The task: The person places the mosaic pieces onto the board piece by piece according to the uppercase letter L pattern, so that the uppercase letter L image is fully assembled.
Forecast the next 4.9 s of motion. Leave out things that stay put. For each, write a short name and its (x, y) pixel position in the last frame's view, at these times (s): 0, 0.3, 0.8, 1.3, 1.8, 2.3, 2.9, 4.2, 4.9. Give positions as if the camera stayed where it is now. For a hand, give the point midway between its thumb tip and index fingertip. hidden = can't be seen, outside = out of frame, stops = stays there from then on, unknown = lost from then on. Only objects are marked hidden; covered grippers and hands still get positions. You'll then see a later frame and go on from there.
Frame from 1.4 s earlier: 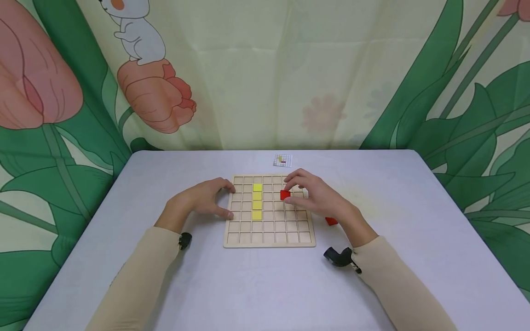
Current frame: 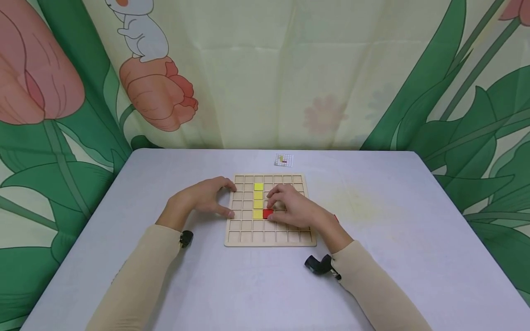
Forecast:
red square mosaic tile: (333, 220) (333, 220) (333, 220) (333, 220) (333, 220) (333, 220) (330, 216) (301, 198) (281, 208)
right hand: (271, 216) (279, 214) (272, 219) (294, 210) (319, 210) (329, 214) (331, 210) (302, 196) (281, 207)

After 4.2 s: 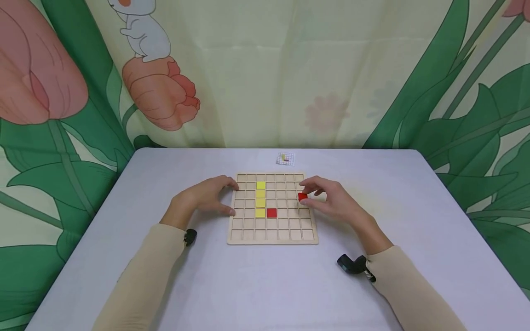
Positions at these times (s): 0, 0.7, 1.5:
red square mosaic tile: (302, 197) (283, 207) (281, 213)
right hand: (304, 195) (283, 206) (281, 211)

